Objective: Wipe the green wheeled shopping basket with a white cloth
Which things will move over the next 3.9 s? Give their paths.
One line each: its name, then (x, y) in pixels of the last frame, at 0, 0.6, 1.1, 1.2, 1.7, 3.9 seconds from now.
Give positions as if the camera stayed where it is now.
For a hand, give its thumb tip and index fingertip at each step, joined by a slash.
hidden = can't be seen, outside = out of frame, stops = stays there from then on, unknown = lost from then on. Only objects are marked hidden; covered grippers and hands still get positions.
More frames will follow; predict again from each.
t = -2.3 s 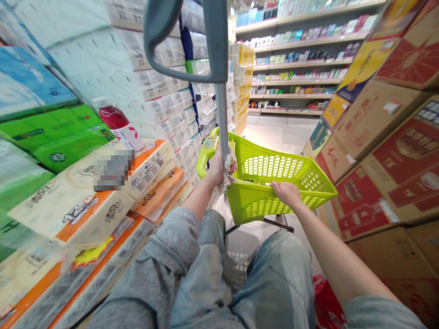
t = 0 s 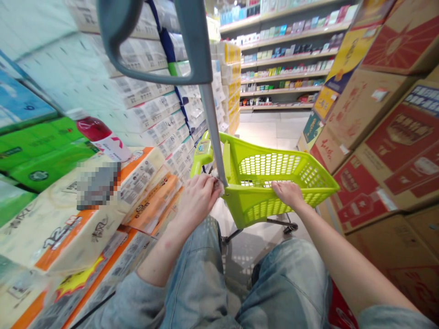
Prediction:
green wheeled shopping basket: (266, 180) (266, 178) (270, 178) (270, 178) (273, 177) (281, 172)
white patterned cloth: (215, 184) hidden hidden hidden (217, 178) (266, 175)
left hand: (220, 192)/(218, 182) (234, 186)/(222, 186) (241, 182)/(226, 183) (238, 180)/(226, 180) (214, 189)/(217, 178) (268, 179)/(257, 186)
right hand: (273, 183)/(276, 190) (273, 182)/(277, 190) (278, 181)/(281, 187) (279, 180)/(282, 187) (283, 180)/(286, 187) (272, 170)/(270, 179)

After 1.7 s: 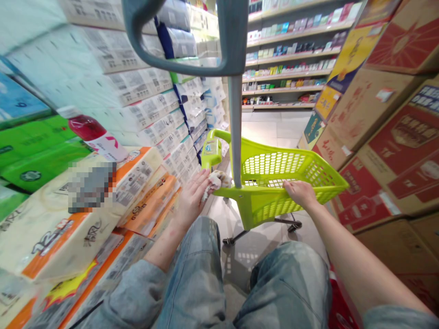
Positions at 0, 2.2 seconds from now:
green wheeled shopping basket: (274, 179) (283, 174)
white patterned cloth: (216, 181) (268, 178)
left hand: (213, 193)/(217, 181) (269, 182)/(257, 189)
right hand: (284, 182)/(287, 190) (273, 172)/(271, 181)

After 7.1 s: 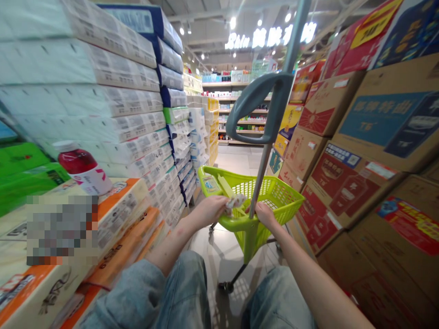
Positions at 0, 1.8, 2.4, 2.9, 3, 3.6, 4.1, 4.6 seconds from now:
white patterned cloth: (235, 203) (243, 226) (245, 232) (249, 230) (247, 226) (220, 198) (232, 204) (217, 203)
left hand: (228, 208)/(230, 211) (247, 235)/(239, 218) (244, 226)/(247, 217) (254, 215)/(243, 218) (251, 215)/(244, 216) (218, 197)/(225, 189) (237, 191)/(232, 197) (219, 192)/(216, 197)

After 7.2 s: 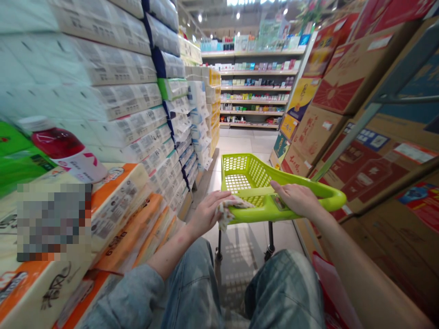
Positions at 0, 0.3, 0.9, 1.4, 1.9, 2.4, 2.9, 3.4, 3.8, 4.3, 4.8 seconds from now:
green wheeled shopping basket: (257, 187) (257, 187) (260, 188) (258, 195) (243, 196) (237, 197) (236, 200) (238, 200) (236, 200) (236, 199) (233, 197)
white patterned cloth: (228, 209) (233, 203) (237, 208) (258, 234) (260, 229) (262, 224) (278, 237) (260, 220) (265, 219) (275, 194) (276, 187)
left hand: (224, 210)/(234, 199) (223, 205)/(233, 200) (239, 189)/(238, 204) (269, 242)/(267, 237) (276, 231)/(273, 238) (253, 222)/(258, 222) (285, 271)/(292, 247) (248, 209)/(252, 205) (268, 213)/(269, 206) (275, 188)/(271, 186) (276, 185)/(272, 181)
right hand: (271, 183)/(282, 203) (271, 184)/(281, 203) (276, 183)/(285, 204) (288, 186)/(291, 202) (287, 178)/(290, 189) (282, 174)/(284, 184) (284, 176)/(285, 185) (284, 174)/(285, 184) (283, 174)/(286, 187) (286, 174)/(285, 188) (287, 171)/(283, 186)

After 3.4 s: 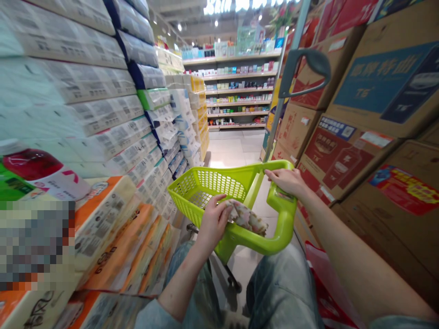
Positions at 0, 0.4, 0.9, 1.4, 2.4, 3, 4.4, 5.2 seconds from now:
white patterned cloth: (244, 218) (251, 216) (261, 191) (261, 184) (240, 227) (249, 244) (199, 209) (196, 208)
left hand: (232, 208)/(236, 204) (253, 210)/(255, 203) (260, 185)/(256, 184) (260, 182)/(258, 179) (235, 226)/(243, 221) (248, 275)/(249, 239) (201, 211)/(203, 205) (198, 210)/(199, 206)

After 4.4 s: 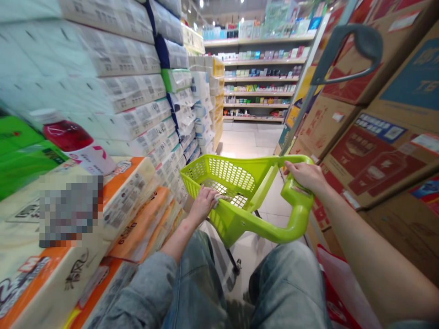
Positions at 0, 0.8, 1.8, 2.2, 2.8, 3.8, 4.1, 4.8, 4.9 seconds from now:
white patterned cloth: (215, 197) (212, 196) (221, 216) (216, 220) (262, 243) (249, 207) (244, 203) (271, 213) (303, 228)
left hand: (217, 200)/(220, 195) (214, 198)/(215, 195) (230, 229)/(231, 222) (225, 229)/(228, 228) (262, 262)/(267, 246) (242, 206)/(242, 212) (240, 197)/(237, 209) (272, 214)/(267, 218) (298, 224)/(289, 227)
right hand: (285, 163)/(286, 175) (293, 166)/(293, 179) (294, 167)/(293, 181) (292, 167)/(291, 180) (291, 167)/(288, 180) (293, 165)/(292, 175) (295, 166)/(293, 175) stops

